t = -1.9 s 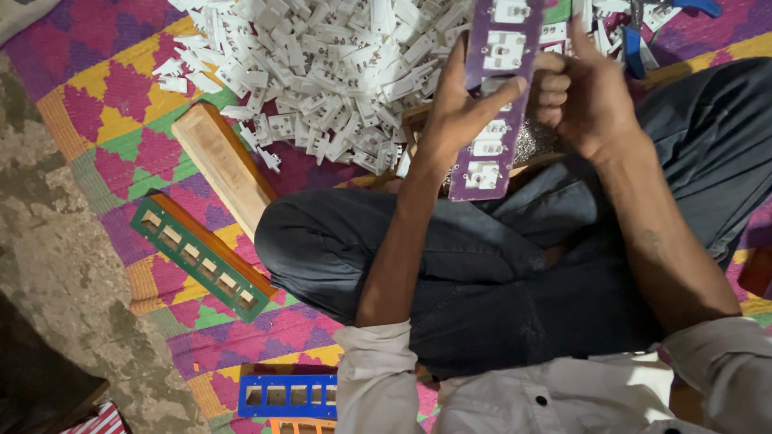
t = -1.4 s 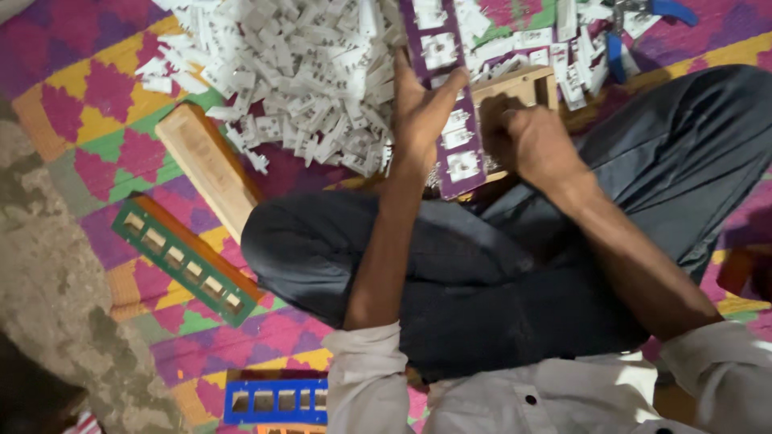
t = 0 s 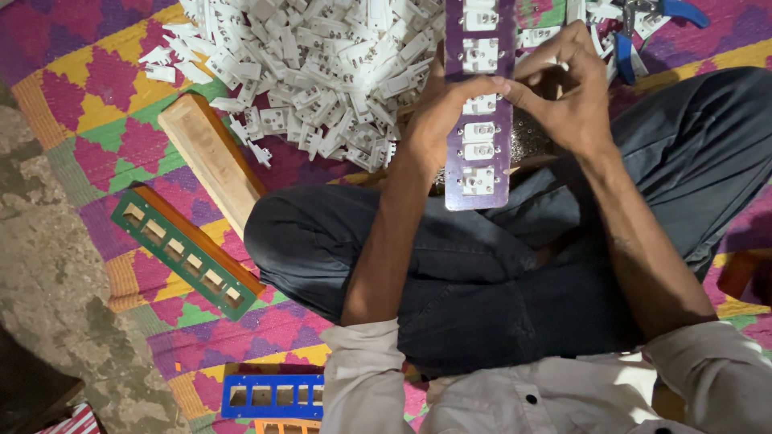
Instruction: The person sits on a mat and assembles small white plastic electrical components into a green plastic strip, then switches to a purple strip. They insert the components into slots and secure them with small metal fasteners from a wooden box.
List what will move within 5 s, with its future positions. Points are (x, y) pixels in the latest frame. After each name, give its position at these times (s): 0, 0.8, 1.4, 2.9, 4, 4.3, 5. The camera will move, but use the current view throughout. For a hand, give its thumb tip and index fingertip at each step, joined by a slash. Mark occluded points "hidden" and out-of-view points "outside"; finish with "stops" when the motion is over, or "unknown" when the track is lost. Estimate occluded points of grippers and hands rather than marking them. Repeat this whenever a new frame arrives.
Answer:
purple switchboard strip with white sockets: (479, 82) (471, 86) (496, 95) (460, 92) (488, 107) stops
left hand: (501, 87)/(474, 39) (492, 71)/(496, 54) (516, 97)/(502, 48) (475, 74)/(464, 47) (506, 108)/(491, 78) (509, 106)/(489, 79) (505, 103)/(499, 84)
right hand: (502, 87)/(514, 68) (459, 168)/(453, 156) (540, 55)/(525, 50) (516, 139)/(520, 131) (517, 75)/(517, 65) (513, 78)/(517, 65) (512, 91)/(526, 75)

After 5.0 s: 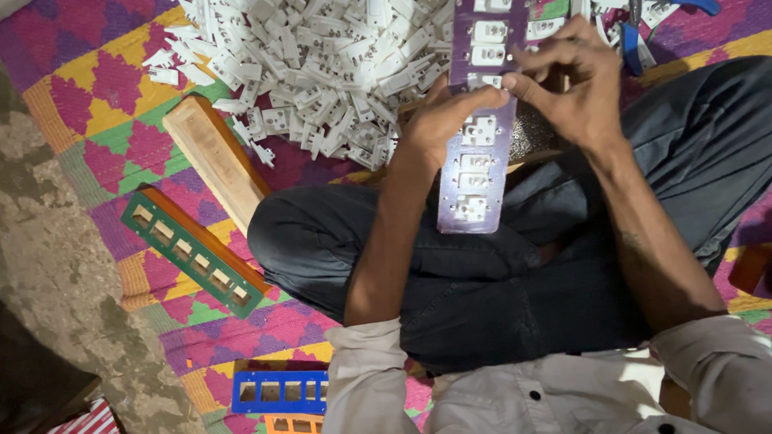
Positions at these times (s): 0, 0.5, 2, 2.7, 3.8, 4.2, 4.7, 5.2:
purple switchboard strip with white sockets: (484, 101) (477, 107) (503, 99) (477, 94) (474, 135) (480, 132) (478, 127) (467, 125)
left hand: (504, 97)/(498, 78) (500, 101)/(503, 86) (524, 85)/(522, 57) (494, 80)/(483, 39) (452, 47)/(507, 57) (470, 52)/(511, 63) (457, 44)/(511, 46) (452, 46)/(503, 48)
right hand: (511, 84)/(525, 68) (518, 74)/(530, 64) (562, 34)/(557, 65) (520, 23)/(512, 17) (524, 60)/(515, 50) (514, 72)/(509, 61) (528, 65)/(520, 70) (566, 32)/(540, 95)

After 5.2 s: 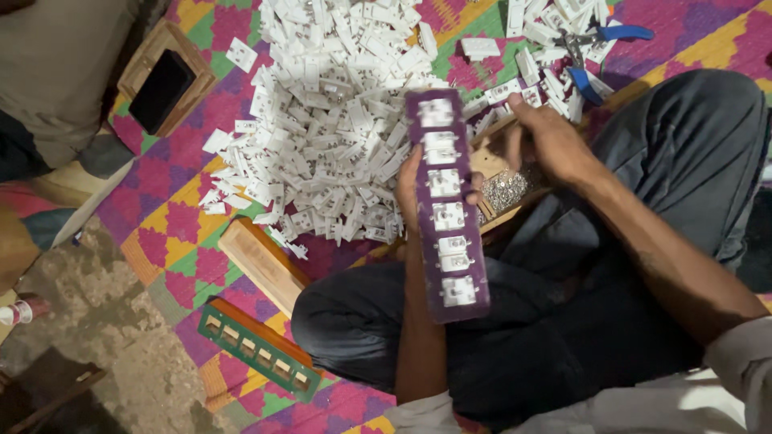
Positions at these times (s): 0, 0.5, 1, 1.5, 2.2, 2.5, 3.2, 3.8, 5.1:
purple switchboard strip with white sockets: (446, 203) (447, 197) (469, 200) (453, 202) (464, 206) (464, 203) (462, 222) (458, 202) (165, 319)
left hand: (417, 146)/(457, 138) (412, 149)/(459, 134) (441, 156)/(492, 141) (435, 167)/(468, 148) (451, 165)/(480, 147) (457, 164)/(495, 158) (443, 170)/(481, 161) (434, 164)/(479, 140) (162, 269)/(133, 286)
right hand: (512, 110)/(511, 160) (479, 202)/(486, 201) (503, 110)/(493, 105) (507, 190)/(503, 177) (497, 124)/(493, 117) (500, 120)/(492, 116) (484, 130)/(484, 119) (479, 121)/(480, 106) (463, 154)/(466, 140)

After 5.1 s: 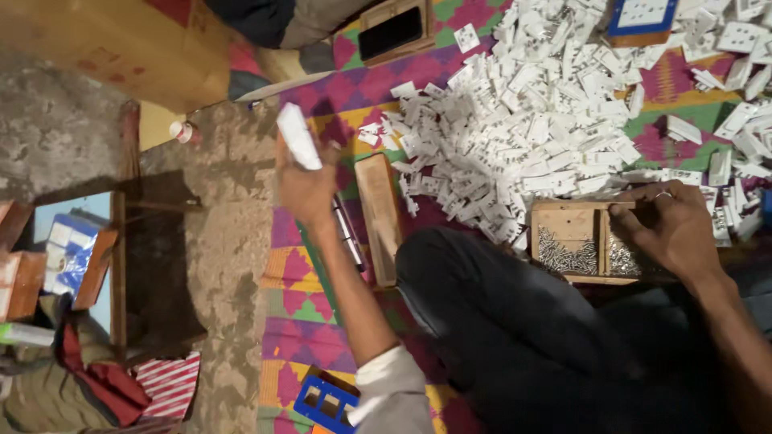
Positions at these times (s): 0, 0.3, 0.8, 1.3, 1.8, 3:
purple switchboard strip with white sockets: (318, 187) (380, 226) (352, 160) (763, 217) outside outside
long wooden switchboard base with orange sides: (382, 218) (378, 230) (376, 168) outside outside outside
left hand: (338, 152)/(306, 152) (411, 220)/(353, 203) (384, 172)/(336, 144) (756, 255)/(748, 211) (378, 261)/(366, 246) (304, 288)/(288, 286)
right hand: (620, 215)/(629, 205) (614, 219)/(628, 206) (619, 209)/(633, 175) (694, 281)/(763, 208) outside (734, 182)/(734, 167)

